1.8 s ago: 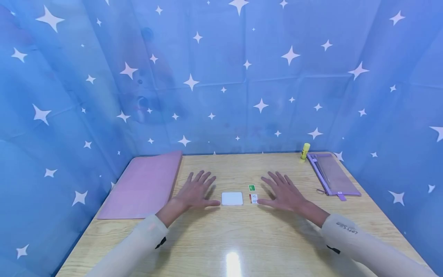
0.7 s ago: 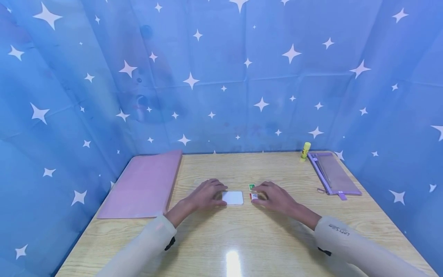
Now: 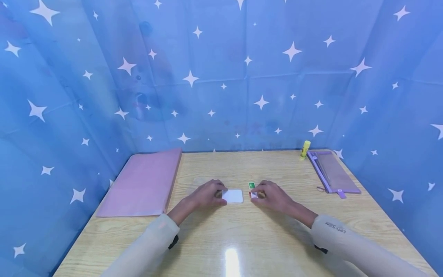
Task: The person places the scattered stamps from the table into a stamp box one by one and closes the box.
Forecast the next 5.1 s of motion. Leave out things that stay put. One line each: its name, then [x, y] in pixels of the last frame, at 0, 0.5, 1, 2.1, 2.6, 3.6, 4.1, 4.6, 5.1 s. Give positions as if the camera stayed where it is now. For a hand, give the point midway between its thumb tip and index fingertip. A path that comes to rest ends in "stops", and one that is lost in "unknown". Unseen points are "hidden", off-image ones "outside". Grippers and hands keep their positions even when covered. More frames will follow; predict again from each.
red and white stamp: [254, 195] [253, 196] [254, 196] [252, 195] [251, 194] [247, 191] [235, 190] [231, 192] [227, 194]
right hand: [257, 197] [257, 197] [257, 198] [256, 197] [256, 195] [253, 188] [241, 186] [236, 187] [236, 190]

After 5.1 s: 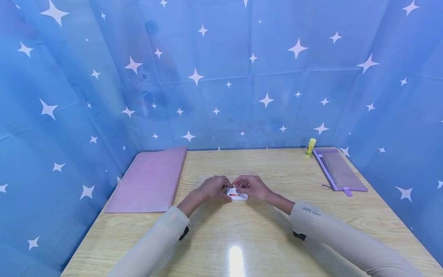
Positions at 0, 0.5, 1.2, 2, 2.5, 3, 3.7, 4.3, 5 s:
right hand: [241, 188] [243, 192] [242, 193] [242, 194] [244, 191] [250, 185] [262, 181] [264, 183] [262, 185]

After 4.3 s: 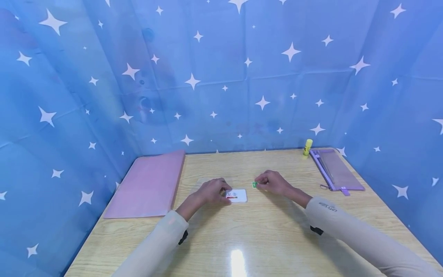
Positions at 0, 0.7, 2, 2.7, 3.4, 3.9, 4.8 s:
green stamp: [255, 185] [255, 185] [255, 186] [255, 187] [254, 187] [252, 187] [245, 192]
right hand: [262, 184] [260, 187] [260, 186] [262, 187] [260, 186] [258, 187] [251, 192]

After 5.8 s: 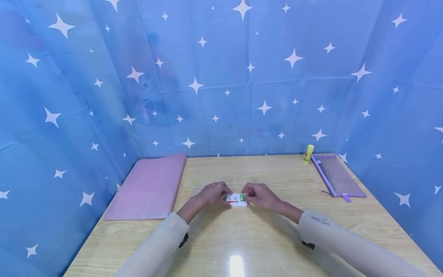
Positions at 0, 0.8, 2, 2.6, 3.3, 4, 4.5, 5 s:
left hand: [237, 201] [237, 201] [237, 201] [238, 201] [230, 191] [211, 189] [207, 195] [208, 195]
right hand: [249, 197] [249, 199] [249, 199] [250, 197] [243, 189] [229, 186] [222, 188] [219, 188]

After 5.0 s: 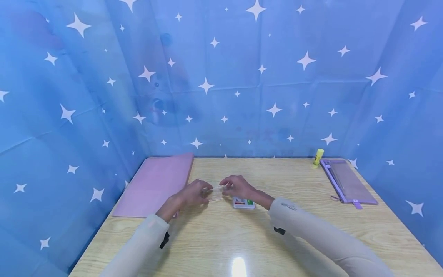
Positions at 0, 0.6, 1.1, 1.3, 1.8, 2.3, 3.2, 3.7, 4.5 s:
clear plastic box lid: [216, 193] [216, 195] [217, 194] [221, 191] [231, 187] [240, 192] [244, 201] stops
left hand: [216, 195] [215, 196] [218, 194] [221, 191] [232, 189] [240, 193] [245, 203] stops
right hand: [227, 190] [223, 195] [226, 193] [229, 190] [242, 188] [250, 193] [255, 203] stops

